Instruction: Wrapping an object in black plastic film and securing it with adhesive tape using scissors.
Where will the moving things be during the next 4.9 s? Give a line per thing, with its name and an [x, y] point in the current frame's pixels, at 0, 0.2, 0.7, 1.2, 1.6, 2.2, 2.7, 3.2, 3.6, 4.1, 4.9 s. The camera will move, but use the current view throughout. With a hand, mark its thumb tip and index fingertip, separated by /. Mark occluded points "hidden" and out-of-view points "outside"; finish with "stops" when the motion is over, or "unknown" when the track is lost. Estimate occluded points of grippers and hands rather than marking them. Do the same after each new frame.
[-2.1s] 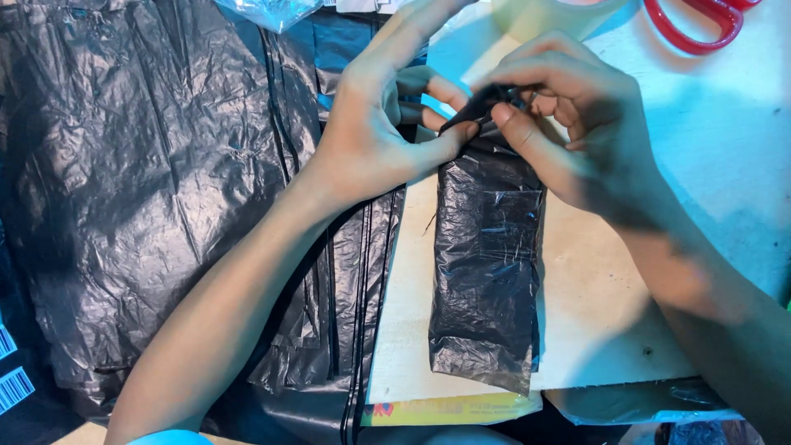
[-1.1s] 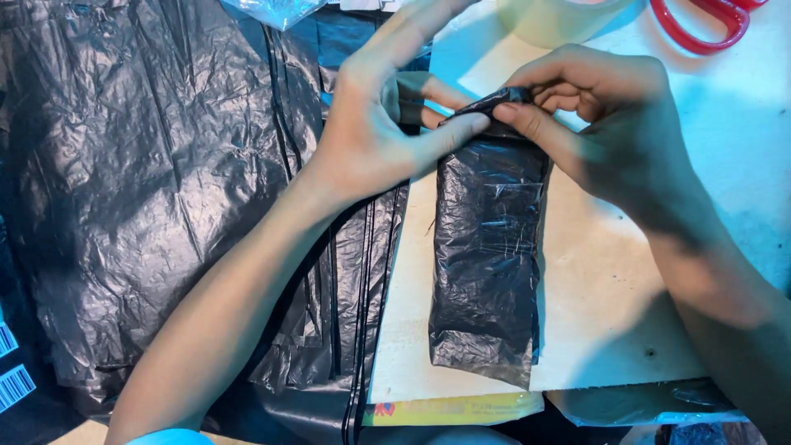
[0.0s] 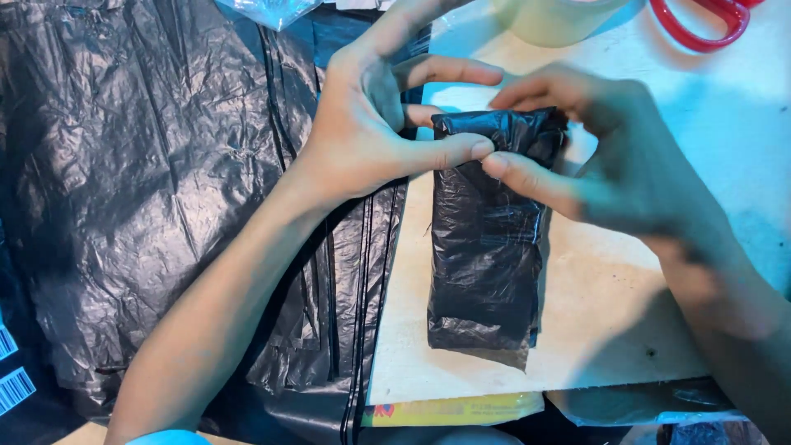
black plastic-wrapped package: [488, 235] [496, 217] [465, 135] [441, 90] [434, 64] [460, 64] [455, 81] [474, 93] [474, 88] [471, 102] [496, 175]
left hand: [487, 147]/outside [483, 123]/outside [427, 43]/outside outside outside outside outside outside outside [350, 1]/outside [479, 111]/outside
right hand: [491, 167]/[500, 113] [496, 154]/[524, 76] [582, 121]/outside [522, 207]/[539, 15] [491, 146]/[503, 141] [553, 118]/[570, 145] [506, 162]/[518, 179] [566, 141]/[516, 106] [496, 173]/[487, 84] [486, 198]/[476, 125] [578, 107]/[636, 38]

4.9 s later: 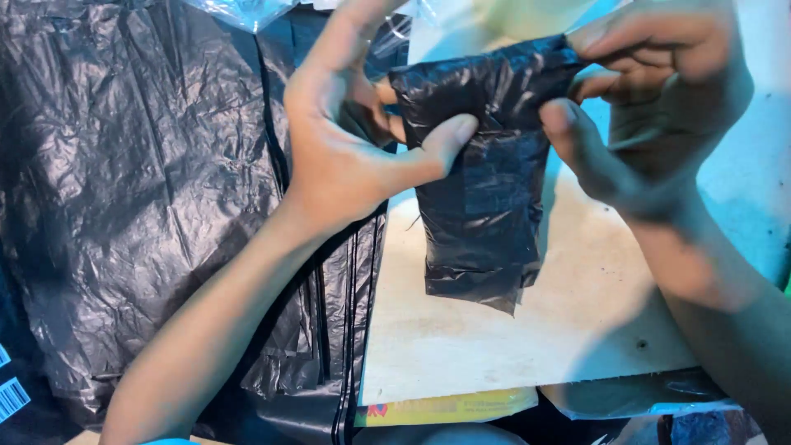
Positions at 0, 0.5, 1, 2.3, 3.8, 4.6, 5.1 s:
black plastic-wrapped package: [482, 176] [482, 183] [481, 182] [457, 256] [436, 195] stops
strip of clear tape: hidden [398, 44] [391, 45] [506, 38] [454, 149] [509, 124] [467, 120]
left hand: [463, 114]/outside [472, 128]/outside [483, 127]/outside [498, 198]/[516, 90] [412, 69]/[453, 100] [406, 71]/[454, 93] [407, 63]/[456, 96]
right hand: [558, 109]/[610, 42] [562, 105]/[581, 51] [556, 98]/[568, 65] [519, 29]/[507, 54] [464, 192]/[466, 108] [532, 129]/[530, 95] [477, 134]/[487, 116]

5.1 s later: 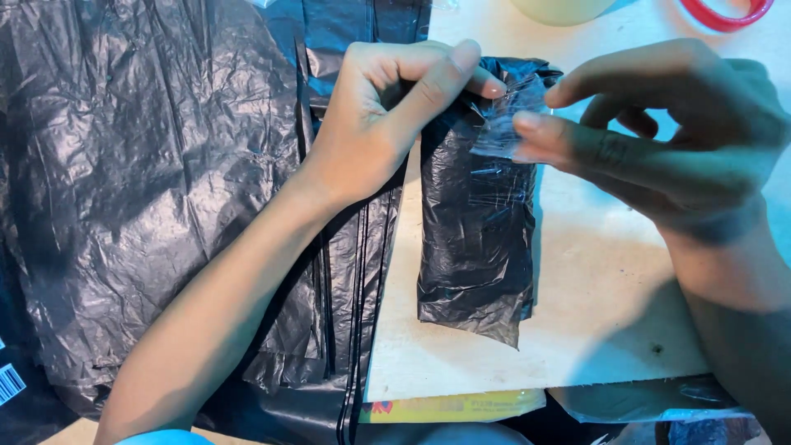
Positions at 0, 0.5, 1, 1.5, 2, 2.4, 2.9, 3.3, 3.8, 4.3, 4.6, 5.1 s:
strip of clear tape: [509, 121] [558, 73] [529, 96] [501, 100] [492, 107] [487, 121] [502, 131] [504, 127] [497, 127] [503, 129] [505, 134] [500, 139]
left hand: [467, 60]/[502, 97] [469, 96]/[502, 72] [477, 111]/[471, 67] [472, 119]/[474, 70] [467, 116]/[472, 69] [456, 107]/[468, 68] [485, 138]/[474, 63] [495, 160]/[475, 56] [498, 159]/[474, 55] [500, 145]/[482, 71] [505, 152]/[491, 81] [468, 85]/[486, 82]
right hand: [516, 136]/[533, 119] [606, 90]/[594, 62] [557, 106]/[568, 90] [519, 114]/[538, 109] [508, 141]/[521, 119] [484, 151]/[502, 131] [503, 204]/[520, 136] [565, 109]/[550, 86] [535, 131]/[518, 105] [530, 110]/[543, 84] [512, 104]/[532, 89] [516, 103]/[533, 105]

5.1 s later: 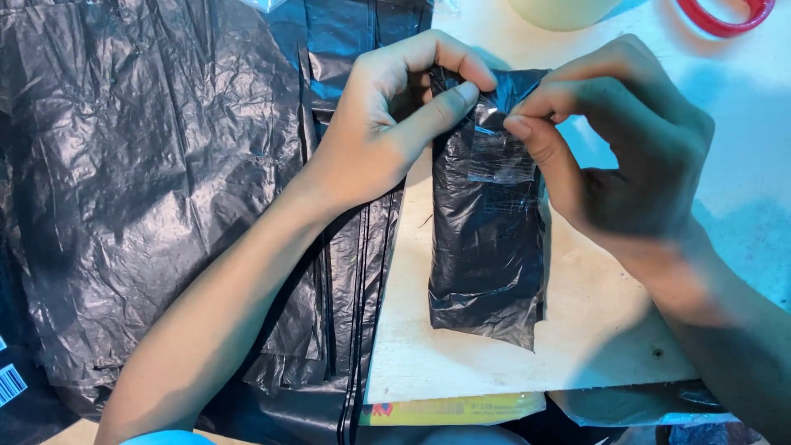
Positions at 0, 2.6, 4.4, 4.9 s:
clear tape roll with red core: [562, 11] [562, 11] [562, 11] outside
left hand: [470, 90]/[487, 86] [464, 103]/[484, 87] [511, 154]/[504, 130] [507, 151]/[487, 134]

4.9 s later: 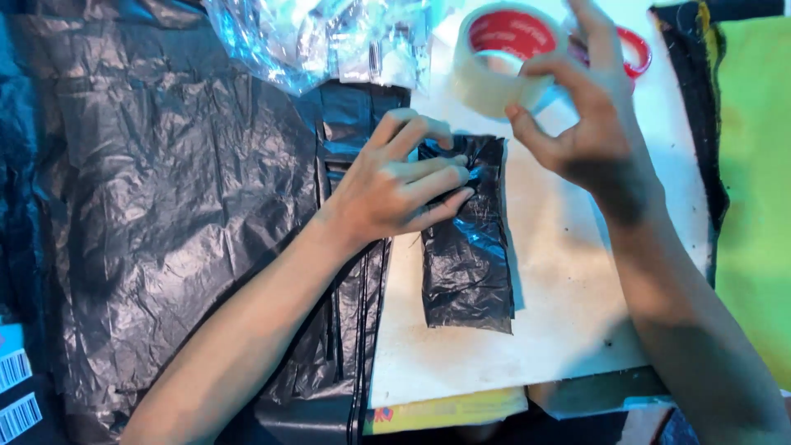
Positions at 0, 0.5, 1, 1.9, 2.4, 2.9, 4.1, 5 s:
clear tape roll with red core: [508, 59] [517, 99] [494, 102] [525, 71] [493, 106] [491, 124] stops
left hand: [471, 187]/[456, 176] [478, 189]/[451, 179] [465, 176]/[460, 97] [471, 167]/[457, 138] [482, 184]/[452, 167] [488, 185]/[467, 157] [484, 185]/[462, 156] [483, 186]/[459, 166]
right hand: [511, 107]/[528, 63] [510, 154]/[567, 71] [474, 172]/[557, 113] [543, 93]/[593, 66] [476, 137]/[531, 72] [500, 155]/[504, 135] [498, 159]/[503, 136] [497, 168]/[498, 133]

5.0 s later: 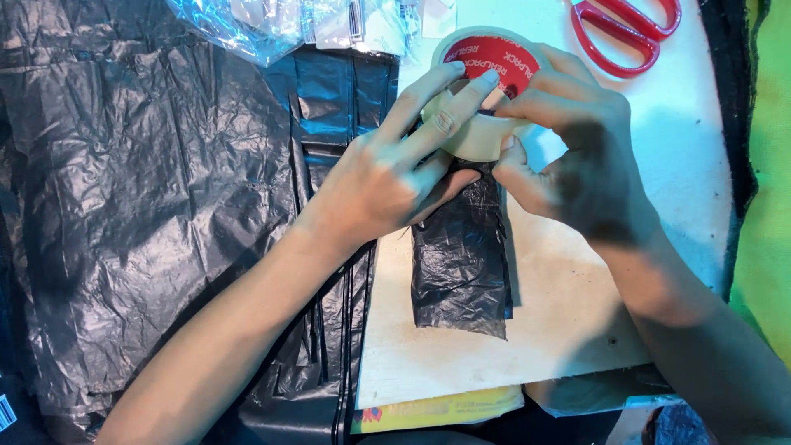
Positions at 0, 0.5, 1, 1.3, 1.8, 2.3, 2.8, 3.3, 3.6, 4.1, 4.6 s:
right hand: [495, 148]/[497, 107] [503, 158]/[498, 115] [499, 151]/[500, 124] [494, 152]/[488, 110] [502, 149]/[495, 110] [490, 151]/[482, 99] [488, 157]/[490, 107] [487, 155]/[499, 122] [484, 175]/[497, 115] [485, 164]/[495, 114] [484, 172]/[498, 114]

